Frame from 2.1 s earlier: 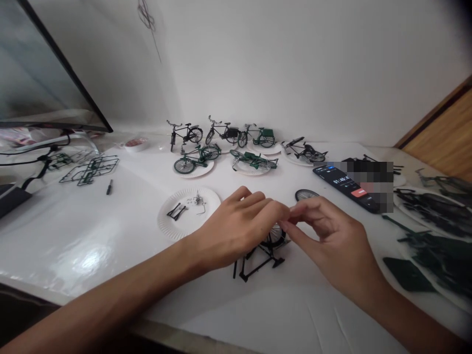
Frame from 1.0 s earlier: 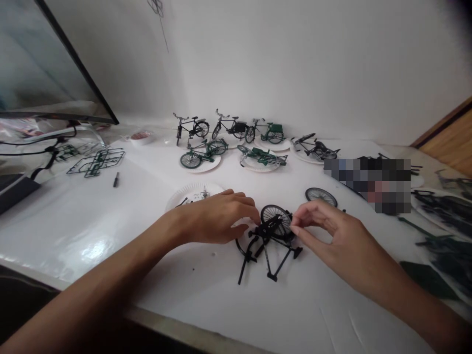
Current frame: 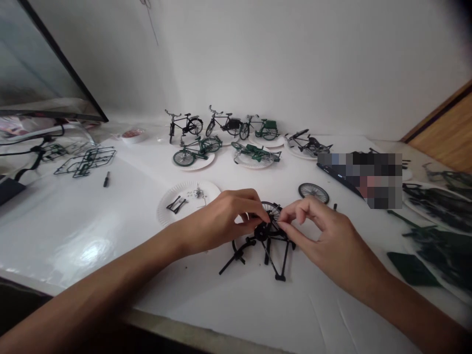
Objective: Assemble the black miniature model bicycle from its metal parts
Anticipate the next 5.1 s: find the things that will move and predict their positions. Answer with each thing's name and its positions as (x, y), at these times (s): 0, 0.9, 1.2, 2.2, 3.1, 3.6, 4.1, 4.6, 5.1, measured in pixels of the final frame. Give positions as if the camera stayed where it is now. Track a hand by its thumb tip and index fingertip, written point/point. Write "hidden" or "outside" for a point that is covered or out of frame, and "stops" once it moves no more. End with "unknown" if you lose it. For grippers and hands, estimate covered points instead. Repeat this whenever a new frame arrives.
black model bicycle frame with rear wheel: (271, 236) (276, 238) (276, 238) (272, 239) (270, 226) (270, 224) (269, 221) stops
small black screwdriver: (267, 252) (267, 252) (267, 252) (267, 252) (267, 252) (269, 246) (271, 240) (273, 235) (273, 243)
left hand: (260, 223)/(274, 227) (264, 230)/(271, 232) (263, 231)/(277, 238) (257, 229)/(278, 205) (256, 229)/(278, 204) (255, 227)/(276, 204) (257, 223)/(276, 200) (260, 219)/(271, 195) (261, 220)/(271, 198)
right hand: (285, 221)/(307, 225) (285, 231)/(308, 236) (287, 234)/(305, 243) (286, 237)/(284, 257) (281, 267)/(276, 282) (284, 263)/(265, 258) (299, 268)/(272, 259) (321, 268)/(284, 251) (293, 245)/(285, 249)

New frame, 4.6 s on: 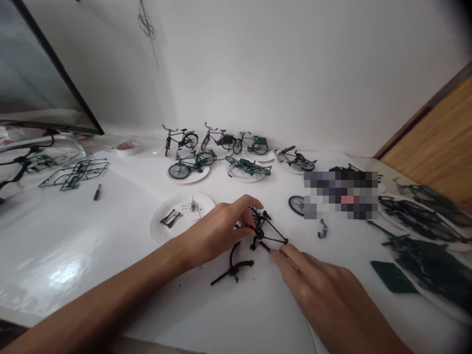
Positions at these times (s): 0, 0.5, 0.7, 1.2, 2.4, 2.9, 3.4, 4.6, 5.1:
small black screwdriver: (265, 247) (266, 255) (276, 264) (286, 200) (274, 213) stops
left hand: (253, 231)/(262, 208) (254, 232)/(263, 211) (256, 233)/(265, 226) (253, 232)/(264, 213) stops
right hand: (311, 279)/(277, 263) (285, 256)/(277, 261) (299, 266)/(286, 271) (289, 198)/(285, 206) (269, 215)/(271, 206) (268, 217)/(269, 207) (268, 216)/(269, 207) (275, 217)/(264, 203) (272, 219)/(260, 199)

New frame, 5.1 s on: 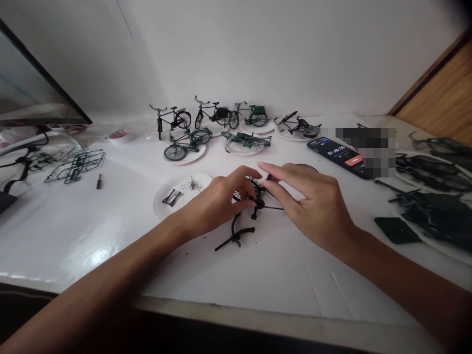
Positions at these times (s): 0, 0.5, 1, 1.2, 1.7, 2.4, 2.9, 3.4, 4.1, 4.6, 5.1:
black model bicycle frame with rear wheel: (260, 199) (260, 199) (263, 199) (263, 199) (263, 201) (259, 191) (263, 189) (262, 189) (260, 189) stops
left hand: (251, 203)/(263, 178) (256, 209)/(263, 185) (258, 211)/(265, 189) (258, 210)/(266, 185) (259, 211)/(267, 187) (255, 200)/(263, 179) (254, 200)/(260, 201) stops
right hand: (271, 184)/(256, 164) (272, 182)/(259, 170) (267, 181)/(265, 171) (273, 179)/(262, 171) (272, 181)/(263, 175) (276, 177)/(263, 167) (275, 171)/(263, 162) (270, 173)/(258, 165) (272, 171)/(259, 163) (269, 170)/(266, 179) (273, 165)/(264, 177)

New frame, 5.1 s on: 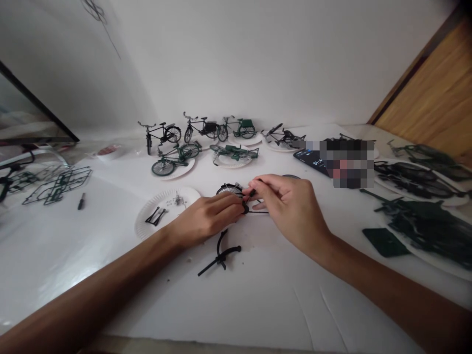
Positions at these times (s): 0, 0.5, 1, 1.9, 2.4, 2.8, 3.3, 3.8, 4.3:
black model bicycle frame with rear wheel: (243, 202) (245, 198) (227, 174) (246, 212) (248, 201) (246, 211) (262, 179) (270, 177) (257, 199)
small black screwdriver: (252, 193) (252, 191) (262, 201) (260, 239) stops
left hand: (238, 217)/(246, 215) (237, 215)/(244, 214) (212, 169)/(208, 170) (227, 192)/(224, 191) (232, 205)/(227, 203) (227, 195)/(224, 185) (152, 196)/(157, 192) (152, 219)/(161, 205) (164, 212)/(173, 200)
right hand: (254, 180)/(248, 192) (258, 176)/(256, 184) (257, 184)/(256, 170) (254, 196)/(254, 203) (260, 188)/(260, 197) (254, 198)/(252, 202) (274, 168)/(273, 180) (275, 168)/(274, 173) (253, 196)/(256, 188)

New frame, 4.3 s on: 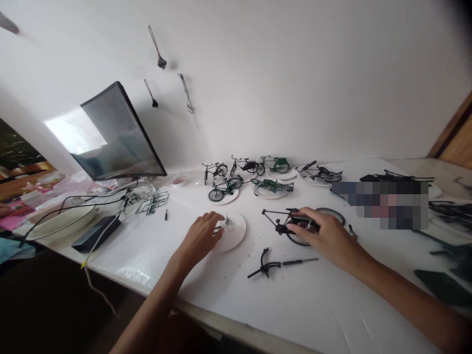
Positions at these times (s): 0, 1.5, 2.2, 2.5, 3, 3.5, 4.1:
black model bicycle frame with rear wheel: (292, 225) (297, 234) stops
black front fork with fender: (264, 266) (264, 266) (263, 269) (271, 254) (272, 259) (284, 254) (289, 258)
left hand: (220, 228)/(225, 221) (214, 221)/(218, 219) (215, 222)/(219, 220) (213, 226)/(217, 223) (224, 222)/(227, 221) (264, 246)/(265, 238) (271, 251)/(273, 248)
right hand: (288, 223)/(291, 218) (295, 224)/(293, 213) (270, 271)/(262, 272) (276, 259)/(264, 252) (272, 263)/(271, 267) (277, 253)/(287, 268) (277, 258)/(291, 279)

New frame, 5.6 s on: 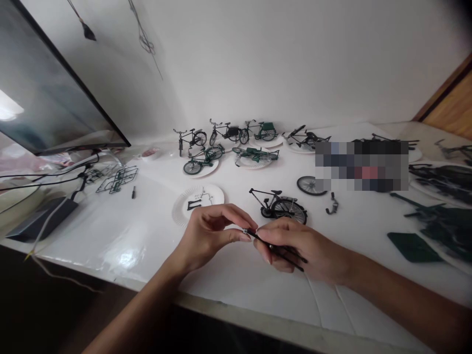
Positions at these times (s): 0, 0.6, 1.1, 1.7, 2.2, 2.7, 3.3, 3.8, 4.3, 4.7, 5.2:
black front fork with fender: (274, 250) (264, 245) (256, 235) (255, 234) (250, 236) (246, 242) (249, 249) (252, 258) (250, 252) (246, 251) (247, 255)
tiny silver and black bicycle fitting: (246, 231) (247, 232) (249, 232) (249, 219) (244, 217) (240, 223) (223, 252) (222, 258) (226, 251) (226, 253) (226, 255)
left hand: (252, 237)/(248, 229) (251, 234)/(252, 230) (253, 239)/(252, 232) (250, 228)/(248, 216) (245, 223)/(243, 217) (245, 224)/(244, 217) (220, 263)/(223, 255) (226, 263)/(225, 261) (227, 256)/(227, 252) (227, 258)/(225, 254) (227, 261)/(226, 258)
right hand: (257, 231)/(270, 264) (254, 236)/(271, 259) (262, 236)/(269, 250) (250, 238)/(250, 239) (254, 238)/(246, 214) (246, 243)/(243, 231) (238, 255)/(238, 247) (244, 264)/(247, 263) (244, 258)/(244, 255) (239, 255)/(239, 252) (240, 261)/(240, 256)

